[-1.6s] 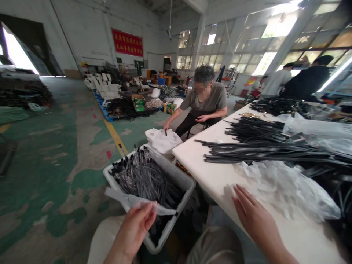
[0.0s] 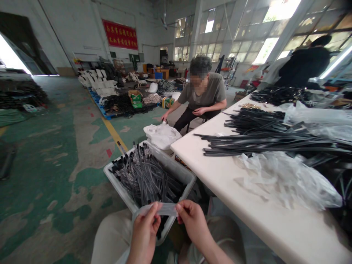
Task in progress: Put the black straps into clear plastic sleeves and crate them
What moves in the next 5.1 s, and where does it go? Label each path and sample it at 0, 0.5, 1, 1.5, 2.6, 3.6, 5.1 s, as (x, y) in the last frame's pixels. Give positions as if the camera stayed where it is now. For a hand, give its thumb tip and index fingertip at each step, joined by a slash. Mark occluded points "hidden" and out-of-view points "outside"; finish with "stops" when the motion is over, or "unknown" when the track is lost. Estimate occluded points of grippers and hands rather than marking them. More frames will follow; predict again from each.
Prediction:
clear plastic sleeve: (154, 210) (161, 240) (166, 211) (131, 234) (131, 235) (126, 230) (156, 208)
black strap: hidden hidden (253, 149) (242, 164) (223, 172) (198, 168) (167, 197)
left hand: (158, 205)/(156, 206) (175, 226)/(169, 223) (171, 211)/(169, 207) (176, 202)/(174, 193) (183, 213)/(191, 217) (163, 208)/(171, 189) (161, 194)/(172, 177)
right hand: (175, 203)/(176, 214) (171, 217)/(167, 218) (228, 149)/(227, 150) (211, 178)/(212, 181) (197, 211)/(201, 212) (169, 202)/(169, 196) (165, 202)/(178, 208)

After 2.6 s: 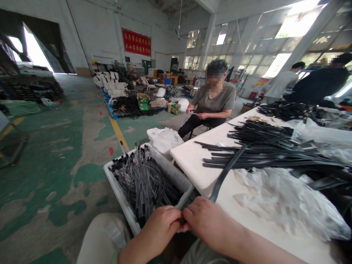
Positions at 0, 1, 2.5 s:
clear plastic sleeve: (120, 235) (115, 228) (147, 211)
black strap: (219, 183) (192, 176) (160, 201)
left hand: (174, 221)/(182, 225) (153, 211)/(165, 194) (153, 197)/(167, 182)
right hand: (189, 220)/(192, 222) (160, 206)/(161, 200) (157, 205)/(168, 214)

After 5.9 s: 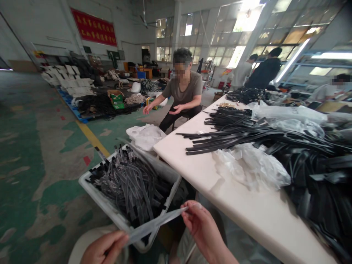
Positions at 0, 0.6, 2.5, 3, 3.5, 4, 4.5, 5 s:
clear plastic sleeve: (155, 223) (146, 222) (148, 216) (147, 222) (161, 207) (167, 189) stops
black strap: hidden hidden hidden (220, 146) (219, 145) (224, 142) (204, 153) (198, 153)
right hand: (189, 203)/(187, 206) (178, 211)/(178, 217) (211, 167)/(207, 162) (195, 147)/(194, 149) (196, 151)/(194, 149) (196, 143)/(195, 147) (178, 177)/(183, 179) (176, 179)/(181, 180)

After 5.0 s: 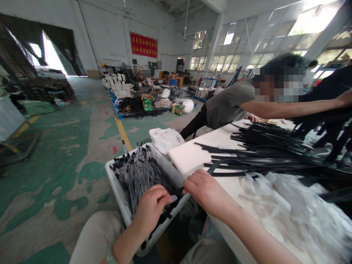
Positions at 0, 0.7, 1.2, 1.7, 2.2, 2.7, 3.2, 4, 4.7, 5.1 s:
clear plastic sleeve: (172, 199) (158, 199) (137, 211) (95, 230) (86, 247) (111, 245) (122, 248) (125, 207) (129, 197) (131, 188)
black strap: (213, 169) (184, 192) (161, 202) (143, 205) (142, 215) (195, 219) (202, 225) (153, 203) (150, 192) (154, 188)
left hand: (170, 195)/(170, 205) (157, 199)/(158, 204) (149, 214)/(146, 202) (136, 205)/(137, 194) (136, 222)/(136, 196) (129, 237)/(139, 197) (115, 192)/(140, 188) (130, 199)/(125, 210) (135, 194)/(126, 200) (140, 181)/(132, 191)
right hand: (183, 189)/(188, 193) (189, 190)/(194, 192) (169, 200)/(176, 202) (143, 201)/(152, 206) (141, 210)/(150, 219) (142, 218)/(150, 226) (141, 226)/(143, 230) (156, 209)/(163, 214) (158, 194)/(171, 203) (169, 199)/(179, 207)

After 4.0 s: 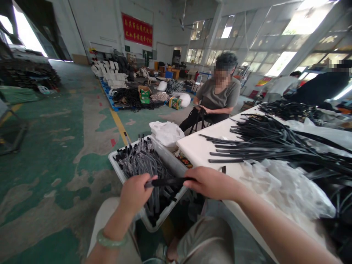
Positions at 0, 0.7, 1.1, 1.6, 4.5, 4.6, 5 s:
clear plastic sleeve: (149, 186) (153, 178) (155, 170) (167, 167) hidden hidden hidden
black strap: (176, 181) (177, 171) (179, 168) (179, 168) hidden hidden hidden
clear plastic sleeve: hidden hidden hidden hidden hidden (163, 171) (168, 200)
black strap: hidden hidden hidden hidden (227, 157) (224, 159) (245, 166)
left hand: (153, 179)/(149, 189) (157, 175)/(152, 180) (162, 164)/(156, 172) (171, 167)/(169, 171) unknown
right hand: (183, 184)/(188, 188) (192, 169)/(201, 176) (197, 174)/(204, 180) (184, 173)/(191, 179) (225, 168)/(221, 160) (217, 164)/(215, 157) (219, 162)/(216, 165)

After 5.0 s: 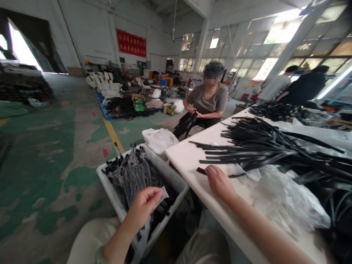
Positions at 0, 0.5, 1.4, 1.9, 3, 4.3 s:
clear plastic sleeve: (147, 224) (166, 225) (178, 211) (176, 216) (136, 215) (143, 212)
black strap: (234, 176) (233, 180) (239, 180) (240, 181) (210, 183) (156, 198)
left hand: (163, 192)/(164, 197) (188, 202)/(182, 206) (184, 200)/(178, 206) (180, 204)/(184, 212) (158, 218)/(165, 220) (153, 183)/(151, 197)
right hand: (207, 172)/(205, 176) (192, 201)/(195, 207) (199, 194)/(205, 201) (198, 201)/(201, 208) (177, 213)/(183, 212) (161, 199)/(169, 207)

